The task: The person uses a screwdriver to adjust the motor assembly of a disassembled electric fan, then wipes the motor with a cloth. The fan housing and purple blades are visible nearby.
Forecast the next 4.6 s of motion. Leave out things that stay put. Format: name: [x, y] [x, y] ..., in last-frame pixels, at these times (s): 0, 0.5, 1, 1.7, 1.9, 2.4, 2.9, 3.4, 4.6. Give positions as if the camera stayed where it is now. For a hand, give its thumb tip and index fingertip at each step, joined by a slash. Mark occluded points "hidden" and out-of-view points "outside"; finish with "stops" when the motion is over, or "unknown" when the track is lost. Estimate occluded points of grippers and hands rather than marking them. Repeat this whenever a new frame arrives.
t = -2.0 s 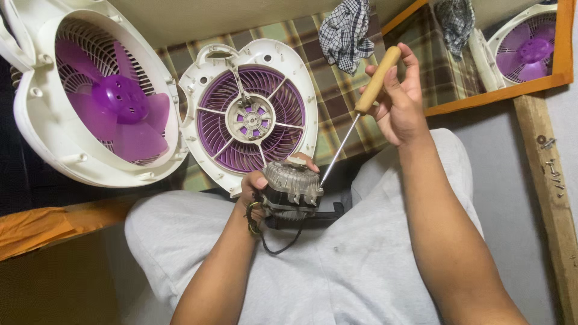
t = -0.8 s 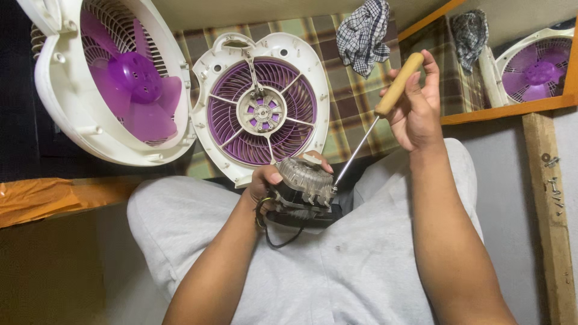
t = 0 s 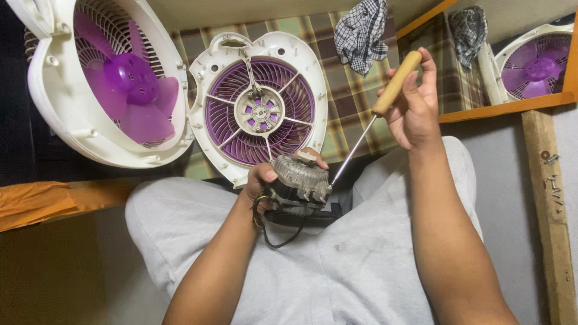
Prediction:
wooden-handled screwdriver: [376, 115] [382, 113] [382, 115] [392, 118] [400, 119] [361, 95] [334, 121] [339, 109] [332, 197]
gray metal fan motor with cord: [299, 183] [306, 185] [308, 185] [319, 188] [316, 184] [295, 155] [301, 153] [295, 147] [300, 175]
left hand: [272, 178]/[321, 163] [280, 179]/[321, 163] [282, 182]/[323, 166] [320, 216]/[326, 161] [317, 210]/[323, 159] [310, 177]/[287, 129] [319, 174]/[285, 127] [315, 166]/[280, 123] [322, 193]/[281, 153]
right hand: [416, 73]/[421, 51] [426, 63]/[436, 40] [421, 67]/[440, 38] [438, 72]/[458, 42] [446, 79]/[476, 51] [392, 82]/[452, 42] [340, 131]/[380, 103] [363, 113]/[380, 89] [400, 217]/[391, 156]

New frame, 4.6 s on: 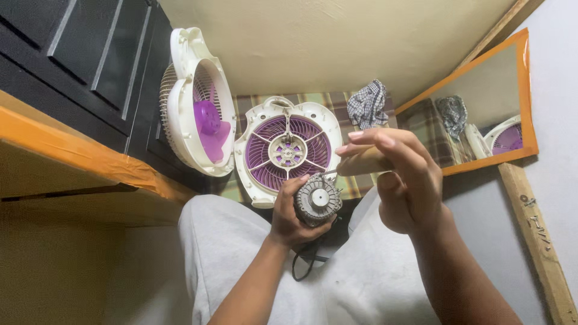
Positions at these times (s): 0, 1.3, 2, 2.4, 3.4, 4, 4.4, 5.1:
wooden-handled screwdriver: [352, 165] [405, 121] [353, 160] [347, 152] hidden hidden hidden hidden
gray metal fan motor with cord: [317, 200] [311, 200] [279, 184] [288, 181] [338, 172] [347, 165] [349, 156] [339, 160]
white fan housing with purple grille: [288, 151] [288, 151] [288, 151] [288, 151] [286, 156] [301, 156] stops
left hand: [333, 218]/[304, 180] [327, 218]/[298, 181] [296, 190]/[262, 171] [308, 191]/[275, 167] [310, 194]/[274, 169] [317, 185]/[295, 171] [307, 181]/[298, 170] [322, 182]/[321, 180]
right hand: [387, 177]/[380, 142] [451, 121]/[474, 123] [356, 173]/[370, 175] [350, 156]/[353, 153] [350, 172]/[335, 167] [370, 150]/[348, 150] [372, 143]/[348, 142] [359, 149]/[338, 150]

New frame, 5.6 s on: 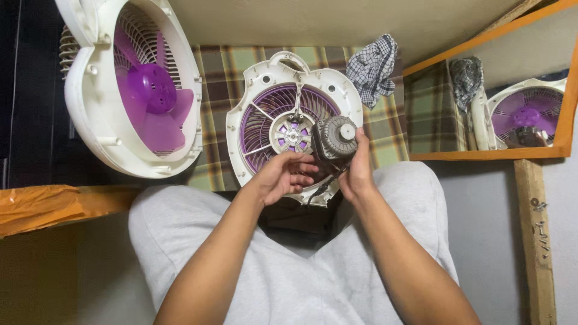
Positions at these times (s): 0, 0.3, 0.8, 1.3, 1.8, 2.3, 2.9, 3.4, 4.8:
gray metal fan motor with cord: [336, 139] [337, 139] [337, 138] [336, 139] [333, 138] [329, 136] [324, 135] [326, 135] [309, 165]
left hand: [298, 154]/[313, 161] [294, 148]/[315, 161] [290, 144]/[315, 159] [289, 143]/[314, 161] [311, 153]/[294, 148] [311, 158]/[309, 150] [303, 152]/[302, 148] [301, 145]/[298, 142] [303, 156]/[300, 143]
right hand: [362, 130]/[334, 126] [362, 130]/[336, 126] [363, 129]/[336, 124] [363, 129]/[337, 124] [358, 130]/[337, 126] [349, 132]/[329, 131] [342, 135]/[336, 135] [344, 135]/[329, 135] [306, 164]/[309, 141]

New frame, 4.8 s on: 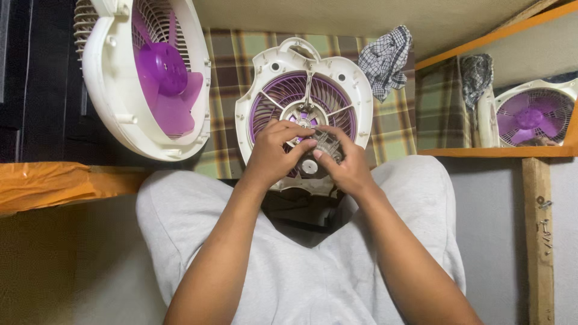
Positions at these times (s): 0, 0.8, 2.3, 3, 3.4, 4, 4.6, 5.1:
gray metal fan motor with cord: [319, 153] [319, 149] [316, 119] [301, 123] [301, 123] [299, 119] [304, 124] [297, 122]
left hand: [314, 144]/[312, 131] [290, 131]/[288, 124] [284, 158]/[277, 128] [282, 157]/[276, 130] [289, 159]/[278, 120] [289, 158]/[276, 123] [285, 158]/[280, 119] [287, 158]/[267, 124]
right hand: [316, 153]/[320, 131] [314, 149]/[327, 129] [318, 97]/[314, 102] [299, 111]/[299, 102] [301, 107]/[309, 98] [304, 102]/[309, 87] [307, 138]/[322, 126] [304, 133]/[318, 112]

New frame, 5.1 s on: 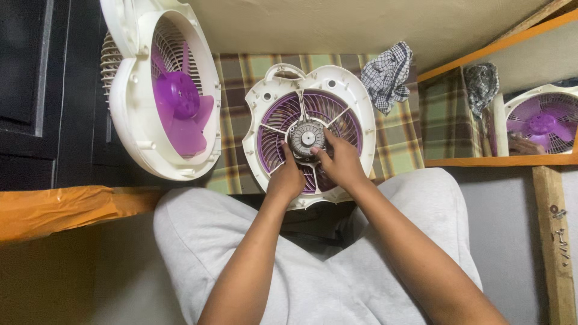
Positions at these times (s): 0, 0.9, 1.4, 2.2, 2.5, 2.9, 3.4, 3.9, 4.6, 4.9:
left hand: [299, 174]/[278, 142] [295, 171]/[289, 134] [290, 169]/[289, 140] [297, 175]/[284, 153] [320, 193]/[311, 164] [301, 176]/[299, 157] [291, 130]/[289, 119] [297, 124]/[294, 117] [297, 123]/[298, 113] [299, 124]/[301, 113]
right hand: [314, 149]/[327, 129] [317, 149]/[330, 132] [328, 146]/[330, 137] [329, 176]/[329, 157] [327, 207]/[319, 192] [350, 169]/[347, 160] [340, 147]/[342, 139] [334, 152]/[333, 144] [333, 155]/[329, 146] [343, 149]/[340, 140]

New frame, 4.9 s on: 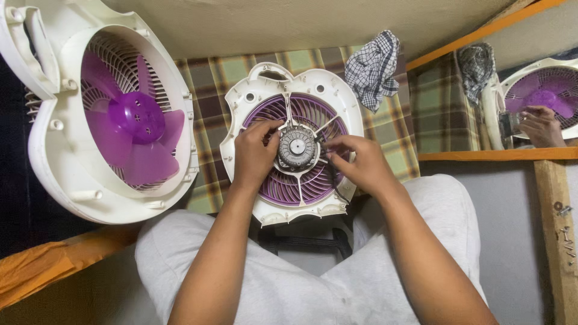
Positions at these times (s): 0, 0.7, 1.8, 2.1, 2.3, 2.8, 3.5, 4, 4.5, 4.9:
right hand: [330, 157]/[326, 146] [331, 163]/[331, 148] [330, 160]/[330, 146] [330, 160]/[329, 147] [330, 160]/[329, 147] [333, 158]/[332, 144] [331, 160]/[331, 147] [329, 160]/[329, 147] [311, 164]/[311, 157] [315, 160]/[316, 154]

